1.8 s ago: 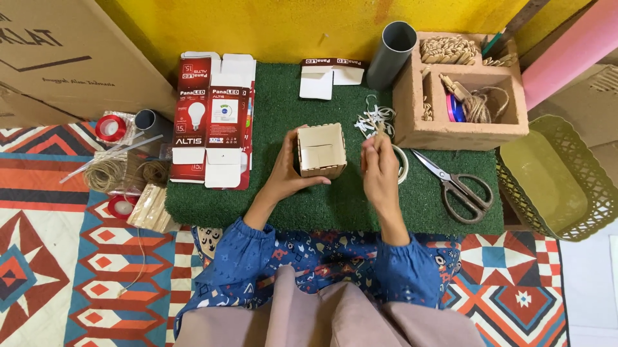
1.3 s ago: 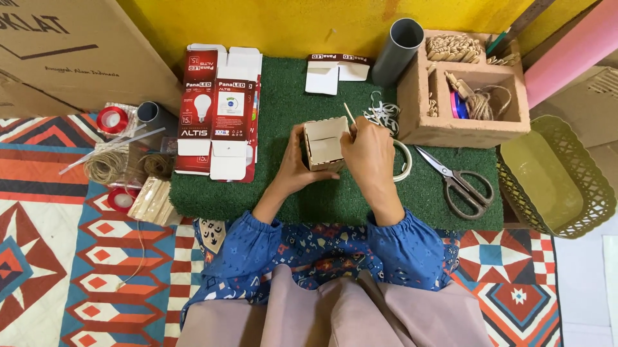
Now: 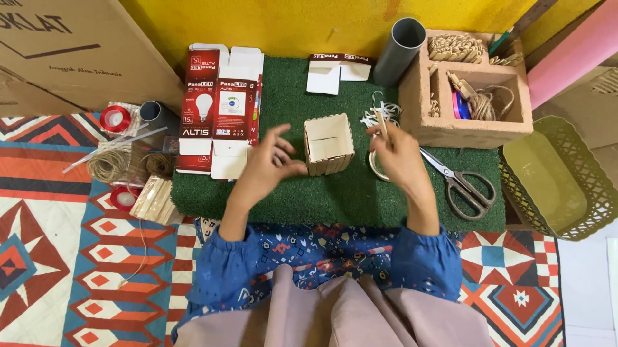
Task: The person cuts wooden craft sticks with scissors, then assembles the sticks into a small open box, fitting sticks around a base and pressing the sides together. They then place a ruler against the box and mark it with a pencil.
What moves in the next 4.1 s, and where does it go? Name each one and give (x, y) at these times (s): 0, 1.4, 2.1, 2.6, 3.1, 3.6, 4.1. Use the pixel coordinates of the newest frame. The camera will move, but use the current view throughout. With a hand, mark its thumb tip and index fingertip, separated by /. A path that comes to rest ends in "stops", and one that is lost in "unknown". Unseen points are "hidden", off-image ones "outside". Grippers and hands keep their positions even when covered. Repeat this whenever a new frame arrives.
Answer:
small box covered in craft sticks: (328, 145) (327, 135) (316, 131) (313, 124) stops
single wooden craft stick: (382, 127) (358, 144) (353, 138) (367, 150) (350, 150) (351, 152) (357, 149)
left hand: (312, 165)/(287, 126) (315, 161)/(301, 130) (307, 142)/(294, 122) (357, 181)/(363, 170) (341, 169)/(342, 154) (354, 178)/(351, 158) (357, 177)/(357, 155)
right hand: (376, 144)/(368, 135) (339, 160)/(346, 136) (344, 135)/(343, 131) (369, 152)/(361, 155) (352, 143)/(352, 140) (351, 147)/(356, 141) (366, 149)/(364, 143)

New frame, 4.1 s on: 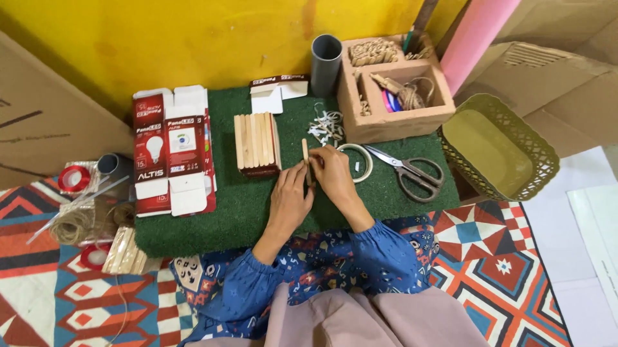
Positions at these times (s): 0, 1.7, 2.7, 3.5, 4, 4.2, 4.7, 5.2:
metal ruler: (423, 19) (376, 56) (306, 174) (305, 171) (305, 169) (305, 169) (303, 173) (305, 175)
green pencil: (408, 40) hidden (318, 189) (316, 188) (314, 196) (314, 196) (333, 176) (342, 166)
left hand: (310, 188)/(306, 167) (361, 21)/(353, 34) (302, 187)/(309, 169) (303, 189)/(308, 169) (309, 191)/(308, 169) stops
right hand: (312, 160)/(309, 156) (447, 90)/(449, 86) (309, 193)/(310, 180) (312, 197)/(314, 175) (308, 210)/(317, 184) (306, 210)/(316, 187) (339, 185)/(333, 165) (320, 147)/(320, 143)

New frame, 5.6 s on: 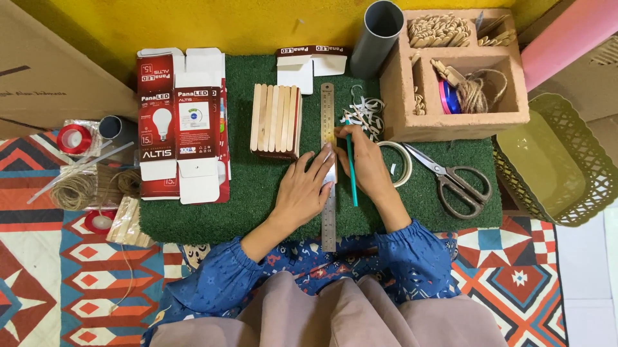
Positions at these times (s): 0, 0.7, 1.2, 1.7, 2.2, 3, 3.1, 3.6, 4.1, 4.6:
green pencil: (351, 164) (371, 145) (362, 156) (360, 158) (360, 159) (367, 180) (367, 187) (372, 203) stops
right hand: (340, 150)/(342, 133) (353, 133)/(349, 132) (349, 139)/(344, 140) (347, 138)/(342, 140) (346, 138)/(342, 141) (348, 159)/(346, 164) (349, 169)/(347, 173) (352, 186)/(351, 195) (353, 191)/(352, 196) (361, 185)/(353, 179)

